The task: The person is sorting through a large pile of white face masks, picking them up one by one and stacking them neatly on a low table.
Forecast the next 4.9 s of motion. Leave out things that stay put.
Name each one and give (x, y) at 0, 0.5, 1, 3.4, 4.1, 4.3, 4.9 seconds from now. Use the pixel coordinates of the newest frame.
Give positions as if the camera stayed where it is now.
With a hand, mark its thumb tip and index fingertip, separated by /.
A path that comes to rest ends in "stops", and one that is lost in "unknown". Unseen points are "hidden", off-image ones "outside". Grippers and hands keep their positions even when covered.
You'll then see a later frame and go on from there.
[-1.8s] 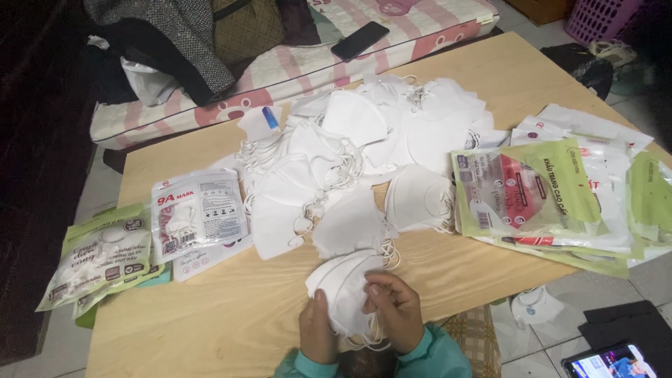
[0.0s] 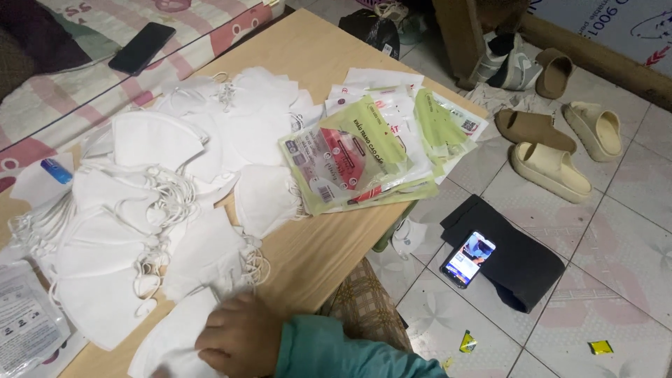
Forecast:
stack of white face masks: (178, 341) (198, 342) (210, 343) (207, 361) (228, 351) (231, 349) (222, 345)
right hand: (203, 349)/(206, 347) (219, 274)/(216, 262) (230, 252)/(225, 246) (221, 348)/(219, 342) (247, 261)/(248, 259) (250, 256)/(250, 250) (226, 342)/(225, 333)

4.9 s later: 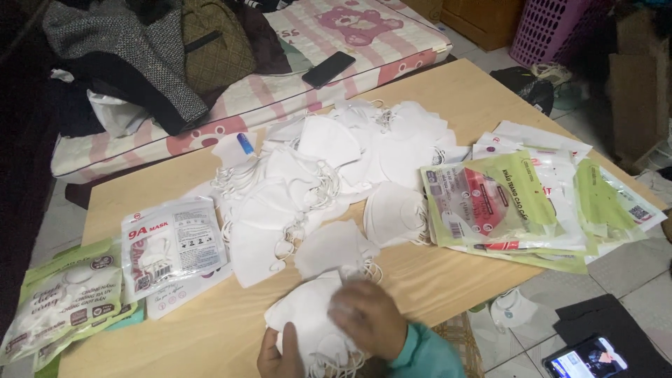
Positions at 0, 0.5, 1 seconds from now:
right hand: (334, 316)/(333, 308) (348, 269)/(346, 258) (366, 267)/(362, 254)

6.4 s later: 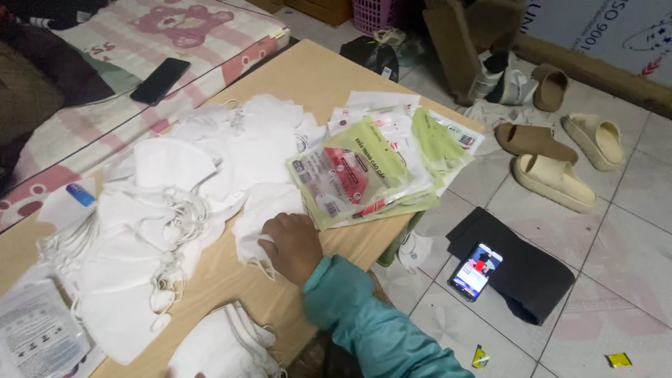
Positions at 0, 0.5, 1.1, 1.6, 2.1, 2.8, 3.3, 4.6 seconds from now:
white face mask: (262, 220) (218, 326) hidden hidden hidden hidden hidden hidden
white face mask: hidden (273, 225) (269, 221) (267, 223) (232, 297) (237, 317) (234, 319) hidden
right hand: (263, 241)/(266, 234) (217, 340)/(219, 318) (260, 266)/(260, 241) (275, 247)/(273, 239) (253, 318)/(243, 307) (252, 344)/(250, 309) (271, 323)/(268, 306) (266, 329)/(261, 304)

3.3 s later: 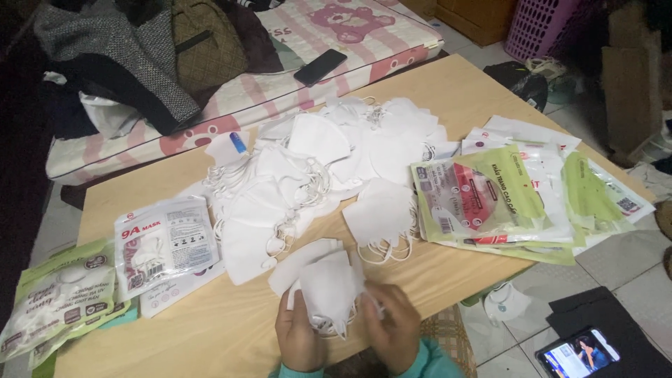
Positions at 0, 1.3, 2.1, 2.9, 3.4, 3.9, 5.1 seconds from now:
stack of white face masks: (313, 277) (302, 278) (274, 297) (299, 287) (303, 289) (306, 295) (315, 298)
bunch of white face masks: hidden (338, 311) (307, 262) (370, 215) (377, 214) stops
left hand: (299, 296)/(306, 279) (316, 326)/(309, 300) (269, 306)/(275, 294) (283, 296)/(283, 285) (287, 297)/(291, 289) (308, 307)/(304, 279) (303, 303)/(303, 292)
right hand: (364, 303)/(364, 287) (358, 306)/(358, 283) (310, 280)/(320, 231) (376, 229)/(386, 214) (383, 231)/(387, 227) (353, 286)/(355, 282) (365, 250)/(364, 241)

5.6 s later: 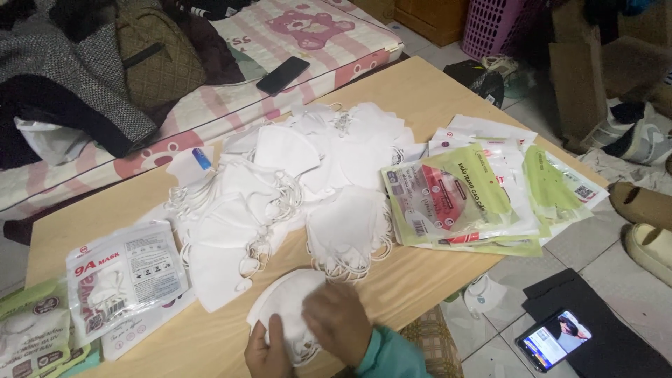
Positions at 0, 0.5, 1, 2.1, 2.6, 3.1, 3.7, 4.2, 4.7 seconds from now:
stack of white face masks: (288, 313) (297, 313) (299, 319) (296, 314) (295, 316) (293, 313) (302, 322) (308, 321) (307, 308)
white face mask: hidden (344, 222) (322, 260) hidden hidden hidden hidden hidden hidden
white face mask: hidden hidden hidden (337, 225) (331, 248) (333, 259) (328, 264) (329, 268) (353, 246)
right hand: (306, 316)/(305, 310) (342, 248)/(339, 241) (333, 295)/(329, 281) (344, 249)/(339, 241) (331, 272)/(336, 268) (302, 346)/(301, 340) (340, 294)/(343, 270) (332, 296)/(331, 281) (365, 266)/(364, 256)

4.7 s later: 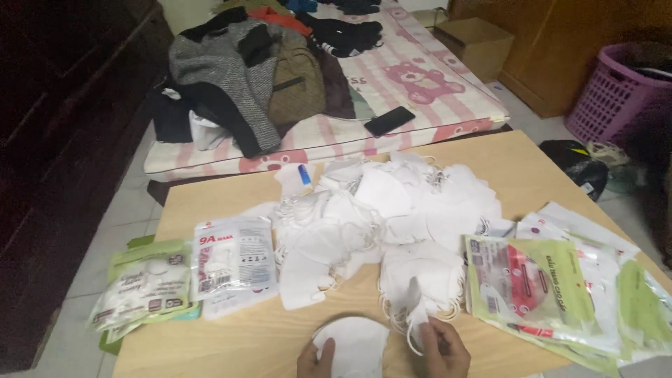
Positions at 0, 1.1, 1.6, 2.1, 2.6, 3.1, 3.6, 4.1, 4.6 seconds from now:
stack of white face masks: (354, 349) (351, 322) (353, 323) (356, 322) (349, 318) (356, 325) (353, 320) (355, 327) (348, 323)
small bunch of white face masks: hidden hidden hidden hidden hidden hidden (321, 328) (307, 330) (280, 323)
left hand: (330, 345)/(329, 335) (336, 315)/(331, 313) (329, 316)/(336, 309) (334, 316)/(335, 309) (324, 311)/(320, 305) (315, 311)/(322, 300) (295, 325)/(284, 301) (278, 330)/(286, 316) (255, 333)/(256, 314)
right hand: (424, 333)/(425, 322) (410, 293)/(410, 283) (365, 319)/(362, 310) (400, 292)/(412, 257) (421, 279)/(419, 272) (385, 307)/(384, 301) (371, 304)/(374, 284) (367, 319)/(369, 284) (377, 300)/(375, 293)

